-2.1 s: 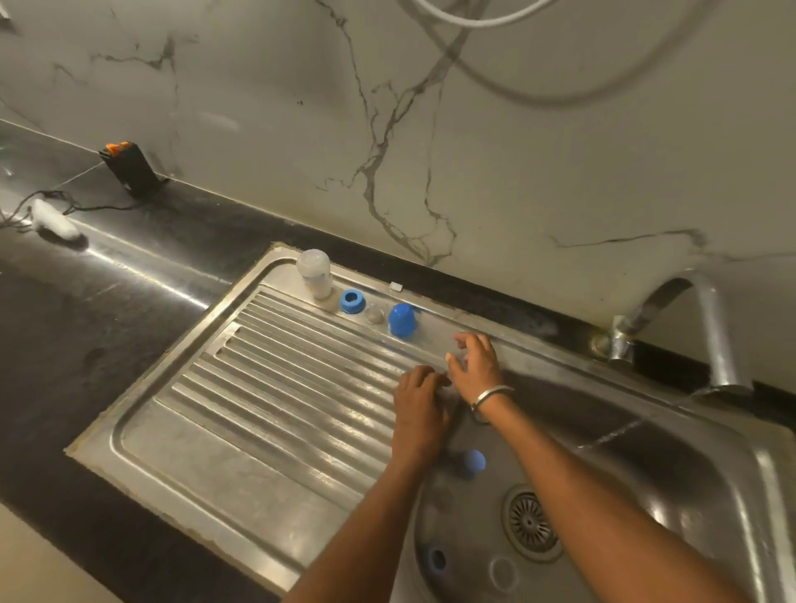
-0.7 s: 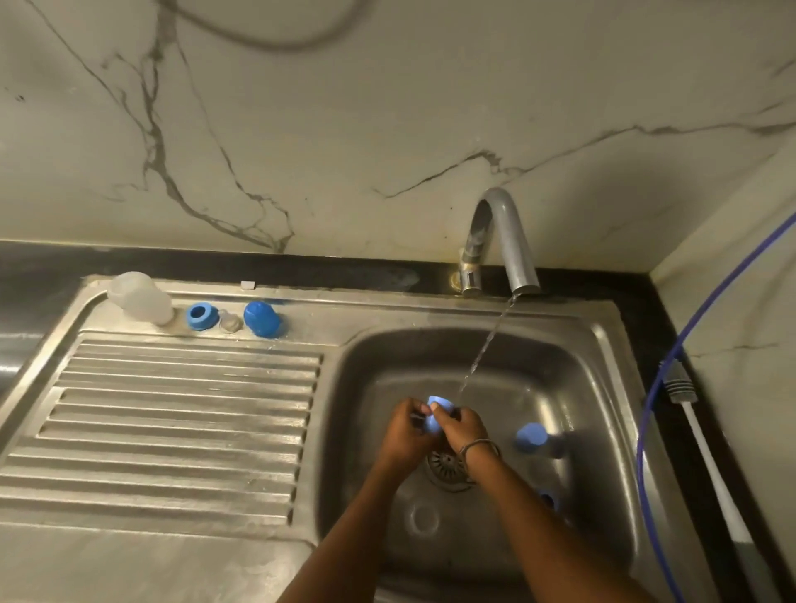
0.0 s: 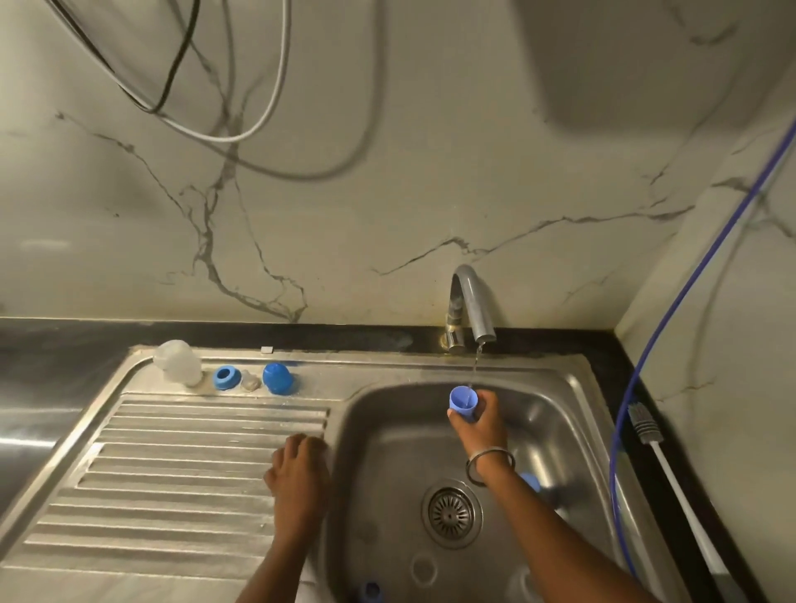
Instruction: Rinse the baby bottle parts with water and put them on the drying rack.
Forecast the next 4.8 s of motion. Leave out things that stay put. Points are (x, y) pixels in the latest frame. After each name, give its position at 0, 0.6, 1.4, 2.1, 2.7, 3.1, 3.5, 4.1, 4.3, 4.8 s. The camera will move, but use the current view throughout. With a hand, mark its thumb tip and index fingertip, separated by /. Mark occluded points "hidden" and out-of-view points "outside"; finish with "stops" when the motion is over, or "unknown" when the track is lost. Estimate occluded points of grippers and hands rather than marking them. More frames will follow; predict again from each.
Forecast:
light blue cylindrical bottle cap: (464, 402) (462, 403) (470, 414) (456, 403) (457, 402) (453, 418) (387, 423) (175, 426) (146, 420) (122, 418)
left hand: (320, 458)/(323, 446) (308, 472)/(306, 453) (307, 468)/(306, 453) (308, 469)/(306, 453) (307, 467)/(306, 453) (305, 464)/(304, 450) (276, 481)/(271, 473) (201, 482)/(199, 472) stops
right hand: (450, 415)/(466, 400) (444, 413)/(461, 397) (462, 406)/(463, 426) (449, 391)/(451, 400) (450, 422)/(452, 397) (441, 421)/(457, 414) (380, 444)/(387, 417) (172, 445)/(173, 414) (143, 439)/(144, 408) (120, 439)/(126, 408)

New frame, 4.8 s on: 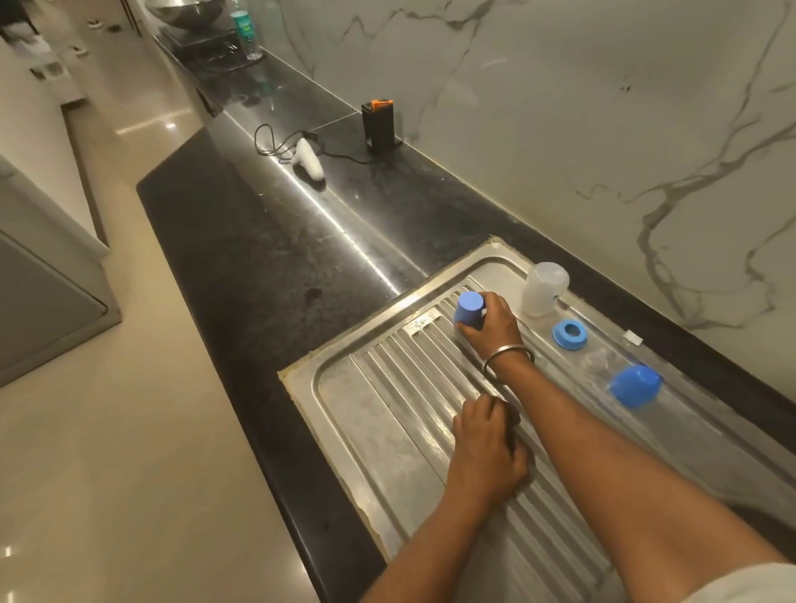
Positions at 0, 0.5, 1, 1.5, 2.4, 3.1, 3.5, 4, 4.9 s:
left hand: (514, 440)/(512, 423) (517, 435)/(514, 424) (606, 505)/(609, 493) (612, 508)/(609, 496) (606, 505)/(613, 502) stops
right hand: (458, 326)/(474, 301) (521, 365)/(528, 345) (693, 560)/(685, 555) outside/(608, 582) outside outside outside outside outside

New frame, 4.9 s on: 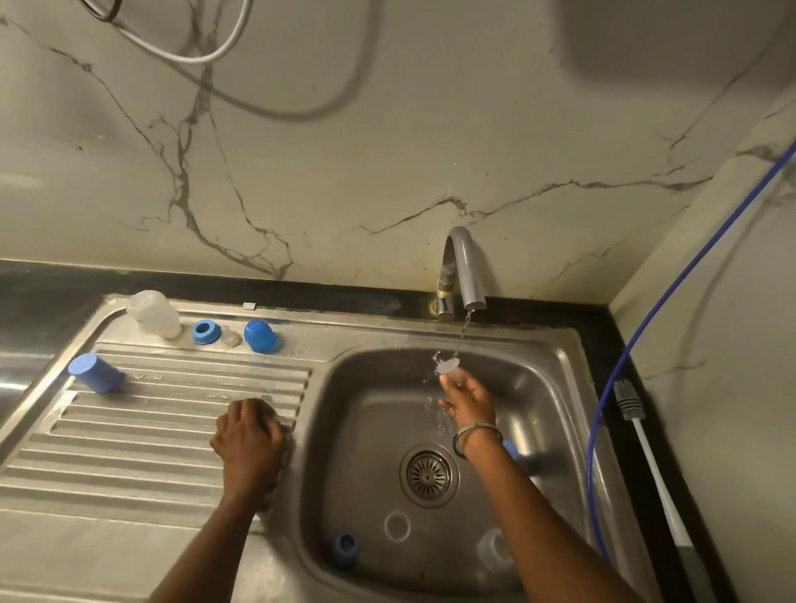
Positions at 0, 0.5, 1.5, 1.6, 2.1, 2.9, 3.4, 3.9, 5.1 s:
clear silicone bottle nipple: (448, 368) (436, 421) (258, 380) (225, 388) (141, 385) (128, 386) stops
periwinkle blue bottle screw ring: (346, 546) (346, 546) (346, 546) (346, 546) (346, 546) (346, 546) (346, 546) (338, 544) (452, 383)
left hand: (267, 424)/(270, 420) (266, 423)/(270, 418) (193, 439)/(189, 433) (192, 441)/(186, 438) (191, 440)/(182, 433) (194, 441)/(183, 434) (218, 437)/(219, 421) (264, 426)/(264, 416) (270, 428)/(267, 417)
right hand: (442, 380)/(447, 368) (437, 417)/(428, 432) (262, 383)/(263, 378) (228, 385)/(227, 376) (133, 381)/(136, 376) (133, 381)/(137, 365) (323, 387)/(321, 391) (342, 554)/(334, 522) (439, 398)/(454, 373)

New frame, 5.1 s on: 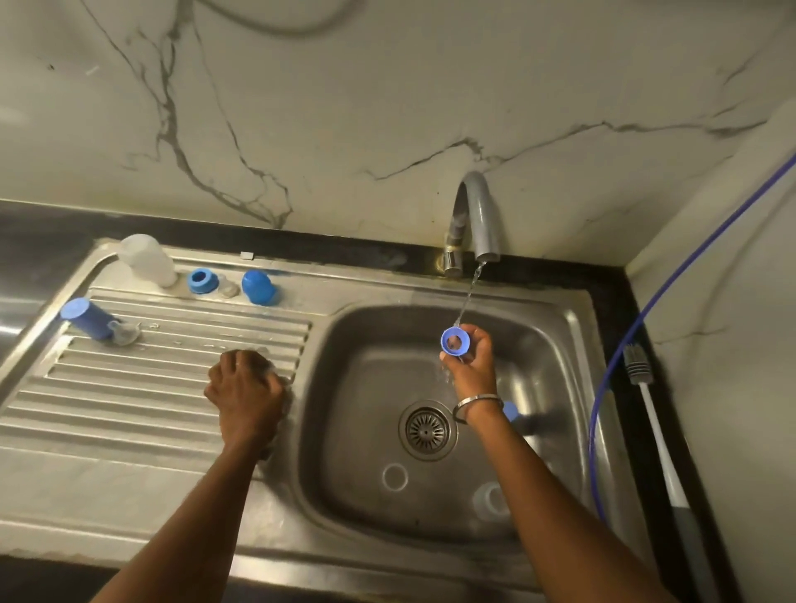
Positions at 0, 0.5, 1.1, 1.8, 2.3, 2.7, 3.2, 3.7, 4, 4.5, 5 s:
periwinkle blue bottle screw ring: (456, 341) (455, 333) (454, 333) (454, 345) (451, 346) (453, 336) (441, 336) (457, 351) (427, 359) (288, 336) (165, 339)
left hand: (270, 379)/(266, 368) (268, 377)/(266, 367) (267, 377)/(266, 368) (267, 377)/(265, 368) (268, 377)/(265, 367) (267, 377)/(265, 367) (268, 377)/(265, 367) (268, 376)/(265, 367) (264, 377)/(265, 367) (218, 383)/(218, 382) (215, 387)/(214, 374)
right hand: (442, 355)/(459, 331) (444, 342)/(460, 328) (447, 335)/(448, 331) (444, 359)/(453, 331) (437, 349)/(448, 336) (458, 327)/(445, 338) (429, 342)/(440, 323) (442, 359)/(451, 338) (419, 353)/(419, 371) (283, 354)/(293, 326) (163, 355)/(164, 329)

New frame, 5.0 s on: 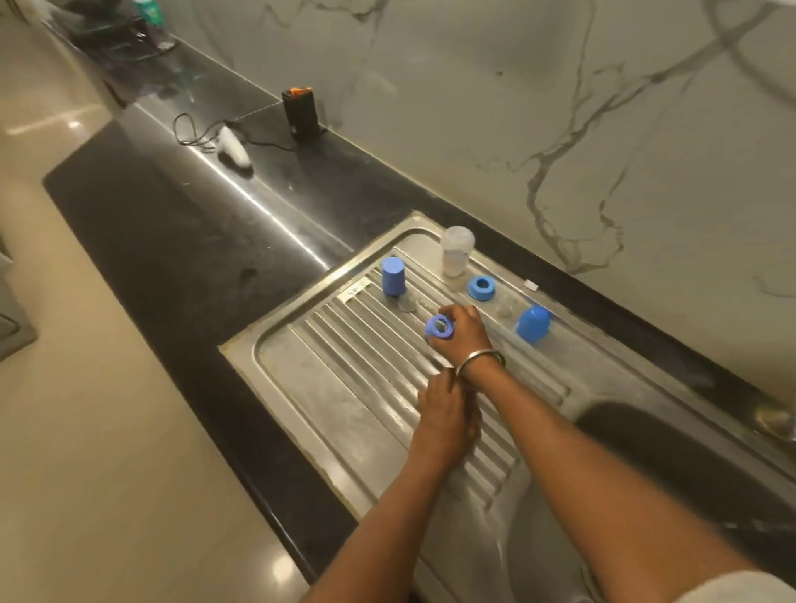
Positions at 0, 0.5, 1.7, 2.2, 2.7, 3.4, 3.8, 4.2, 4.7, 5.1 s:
clear plastic baby bottle: hidden hidden (664, 572) (728, 519) (750, 535) (757, 537) (740, 529) (737, 536) (714, 548) (726, 559)
left hand: (467, 400)/(469, 386) (468, 401)/(469, 385) (546, 438)/(542, 424) (547, 438)/(542, 425) (549, 438)/(543, 426) (539, 436)/(543, 425) (539, 438)/(542, 424) (540, 435)/(542, 424) (550, 437)/(546, 426) (551, 433)/(546, 422)
right hand: (431, 339)/(439, 317) (436, 329)/(447, 309) (644, 577)/(669, 557) (704, 516)/(735, 500) (721, 513)/(745, 506) (734, 516)/(756, 507) (721, 510)/(739, 497) (718, 514)/(732, 505) (721, 517)/(723, 512) (748, 537)/(716, 538)

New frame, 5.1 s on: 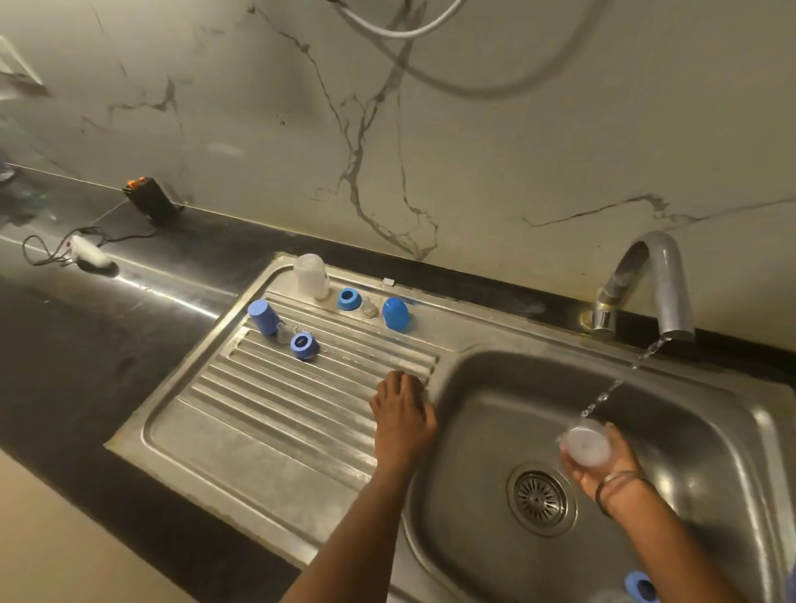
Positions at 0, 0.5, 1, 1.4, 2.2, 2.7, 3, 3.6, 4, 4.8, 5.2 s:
clear plastic baby bottle: (587, 444) (574, 413) (580, 413) (578, 423) (584, 430) (583, 423) (586, 422) (575, 489) (531, 442) (340, 344) (323, 335)
left hand: (425, 400)/(421, 391) (428, 399)/(422, 389) (426, 399)/(421, 391) (424, 402)/(419, 394) (424, 402)/(420, 395) (422, 404)/(420, 394) (422, 406)/(419, 395) (423, 403)/(418, 394) (423, 402)/(418, 394) (330, 394)/(330, 385) (330, 394)/(331, 387)
right hand: (598, 419)/(578, 430) (591, 403)/(574, 406) (596, 395)/(574, 399) (566, 408)/(583, 400) (580, 414)/(595, 403) (580, 406)/(591, 399) (579, 408)/(591, 397) (562, 456)/(543, 478) (524, 406)/(511, 428) (331, 351)/(344, 310) (312, 345)/(319, 304)

